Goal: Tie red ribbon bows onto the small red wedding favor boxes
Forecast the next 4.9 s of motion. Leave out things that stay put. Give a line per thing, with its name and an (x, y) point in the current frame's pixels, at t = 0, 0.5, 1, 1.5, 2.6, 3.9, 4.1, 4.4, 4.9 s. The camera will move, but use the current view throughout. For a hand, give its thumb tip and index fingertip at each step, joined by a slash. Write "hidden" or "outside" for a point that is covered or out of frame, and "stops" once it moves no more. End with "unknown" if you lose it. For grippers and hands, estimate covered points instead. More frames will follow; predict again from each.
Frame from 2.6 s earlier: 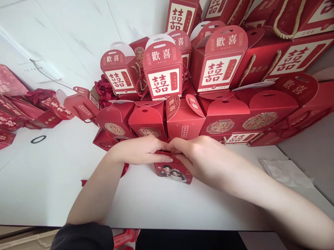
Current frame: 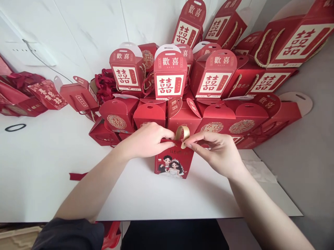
red favor box with cartoon wedding couple: (174, 160) (174, 159) (175, 158) (176, 158) (179, 160) stops
gold ribbon strip: (183, 134) (181, 137) (182, 136) (180, 135) (184, 138) (182, 142) (182, 140) (185, 134) (184, 140)
left hand: (173, 143)/(170, 148) (171, 143)/(173, 147) (173, 143)/(174, 147) (175, 143)/(167, 148) (179, 147)/(172, 152) (180, 154)/(180, 149) (185, 149)/(177, 151) (186, 146)/(167, 150) (181, 150)/(175, 153)
right hand: (188, 145)/(186, 144) (185, 145)/(182, 148) (184, 143)/(182, 147) (185, 144)/(185, 142) (185, 152)/(189, 141) (192, 145)/(189, 142) (183, 148)/(186, 146) (184, 141)/(187, 144) (184, 147)/(182, 144)

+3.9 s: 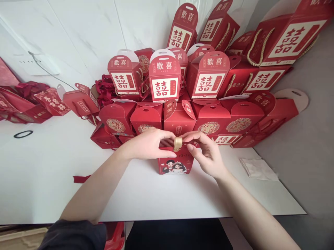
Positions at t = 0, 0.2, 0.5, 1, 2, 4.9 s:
gold ribbon strip: (178, 143) (180, 141) (184, 135) (180, 141) (180, 141) hidden
left hand: (176, 154)/(176, 150) (181, 150)/(174, 152) (182, 147)/(164, 151) (177, 151)/(172, 153) (177, 149)/(176, 152) unknown
right hand: (187, 145)/(185, 143) (179, 149)/(182, 147) (180, 142)/(183, 145) (179, 147)/(179, 144) (181, 150)/(181, 146) (181, 153)/(181, 161)

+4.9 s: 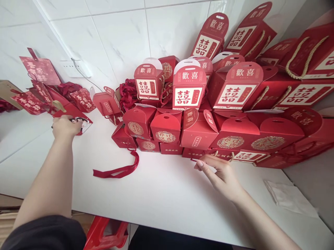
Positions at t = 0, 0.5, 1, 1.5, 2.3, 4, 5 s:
red satin ribbon: (124, 170) (136, 160) (172, 173) (191, 163) (194, 177) (184, 181) (216, 187)
small red favor box with gold emblem and cord: (138, 123) (138, 123) (138, 123) (138, 123) (138, 123) (138, 120) (145, 155)
right hand: (199, 164)/(198, 171) (193, 168)/(192, 176) (191, 160)/(184, 146) (213, 149)/(206, 157) (195, 164)/(187, 158) (190, 162)/(187, 164) (211, 172)/(207, 168)

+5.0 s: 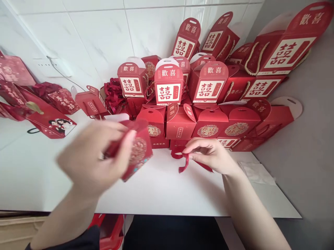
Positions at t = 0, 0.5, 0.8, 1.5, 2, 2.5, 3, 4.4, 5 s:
red satin ribbon: (183, 159) (200, 150) (214, 159) (188, 172) (186, 168) (183, 170) (186, 175) (185, 161) (185, 163)
small red favor box with gold emblem and cord: (131, 149) (173, 158) (165, 163) (165, 163) (165, 163) (165, 163) (163, 162) (163, 158) (162, 158)
left hand: (132, 139)/(126, 145) (198, 159)/(197, 145) (205, 177)/(199, 169) (179, 157)/(181, 160) (176, 147)/(176, 145) (167, 148)/(165, 150) (171, 153)/(167, 157) (150, 149)/(149, 150) (149, 149)/(153, 148)
right hand: (189, 156)/(185, 153) (218, 137)/(211, 154) (235, 135)/(239, 153) (209, 149)/(200, 145) (179, 162)/(174, 154) (182, 152)/(192, 165) (177, 153)/(178, 164) (159, 141)/(158, 148) (160, 143)/(160, 150)

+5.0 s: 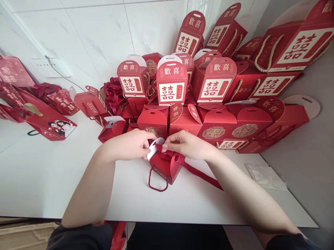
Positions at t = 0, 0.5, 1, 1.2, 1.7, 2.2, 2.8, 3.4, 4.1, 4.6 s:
red satin ribbon: (190, 168) (190, 168) (189, 168) (163, 151) (169, 154) (173, 164) (170, 161) (171, 160) (165, 154) (162, 152)
small red favor box with gold emblem and cord: (165, 162) (165, 162) (165, 163) (166, 162) (164, 162) (165, 168) (159, 167) (159, 167) (163, 166) (150, 162)
left hand: (151, 153)/(155, 152) (153, 145)/(160, 143) (152, 140)/(150, 144) (124, 128)/(126, 129) (133, 141)/(135, 135) (162, 163)/(149, 157) (158, 161)/(153, 160) (157, 158)/(154, 158) (145, 155)/(134, 156) (132, 145)/(127, 148)
right hand: (163, 147)/(163, 154) (163, 146)/(160, 152) (164, 148)/(163, 154) (175, 147)/(171, 152) (181, 160)/(197, 163) (181, 169)/(192, 168) (177, 175)/(185, 167) (167, 156)/(165, 157) (191, 158)/(199, 161) (188, 157)/(202, 159)

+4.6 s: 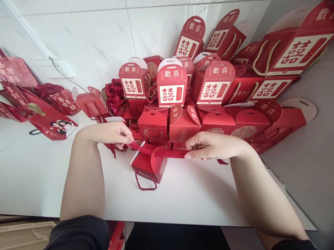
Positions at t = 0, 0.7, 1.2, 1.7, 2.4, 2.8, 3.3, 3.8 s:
red satin ribbon: (162, 153) (177, 153) (185, 142) (174, 136) (180, 131) (186, 118) (178, 119) (176, 125)
small red favor box with gold emblem and cord: (150, 162) (167, 167) (165, 166) (166, 167) (166, 167) (165, 168) (167, 168) (170, 168)
left hand: (132, 145)/(127, 148) (142, 143)/(132, 150) (166, 119)/(158, 117) (182, 130)/(177, 129) (180, 145)/(177, 134) (171, 180)/(180, 153) (165, 172)/(175, 153) (169, 168)/(173, 166)
right hand: (187, 158)/(200, 160) (210, 123)/(220, 127) (197, 111)/(199, 117) (186, 120)/(183, 124) (185, 119)/(187, 127) (192, 103)/(198, 119) (185, 102)/(187, 118) (178, 107)/(187, 126)

